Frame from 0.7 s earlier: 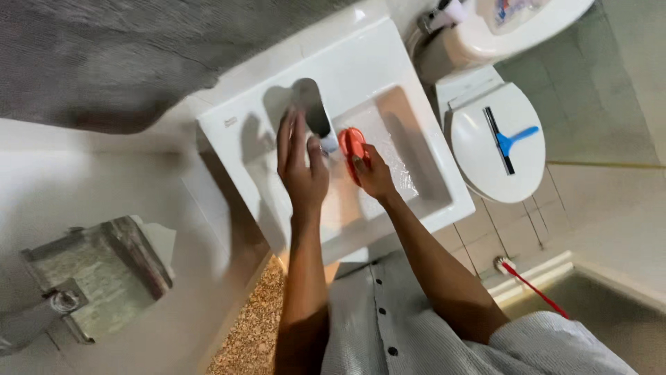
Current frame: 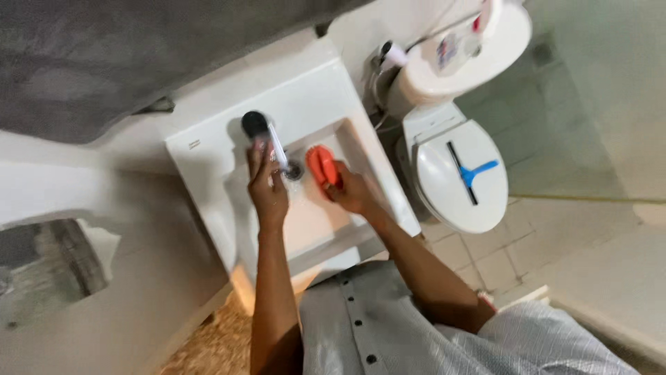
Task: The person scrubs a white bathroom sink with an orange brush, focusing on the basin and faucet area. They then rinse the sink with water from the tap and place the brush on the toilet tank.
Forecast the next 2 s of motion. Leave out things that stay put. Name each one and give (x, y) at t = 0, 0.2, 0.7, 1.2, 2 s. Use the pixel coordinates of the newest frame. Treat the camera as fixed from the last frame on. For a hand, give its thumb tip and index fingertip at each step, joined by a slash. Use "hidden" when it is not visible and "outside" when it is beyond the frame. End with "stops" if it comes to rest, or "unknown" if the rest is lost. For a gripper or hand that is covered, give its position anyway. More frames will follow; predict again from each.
orange scrub brush: (323, 169) (345, 158) (512, 95) (517, 22) (515, 22)
white bidet sprayer: (394, 53) (394, 53) (394, 53) (394, 53) (410, 72)
left hand: (275, 167)/(270, 146) (271, 166)/(264, 144) (450, 141)/(441, 127) (453, 96)/(445, 87) (411, 71)/(397, 74)
right hand: (324, 186)/(328, 167) (351, 179)/(347, 157) (493, 109)/(500, 89) (506, 36)/(515, 23) (423, 106)/(435, 63)

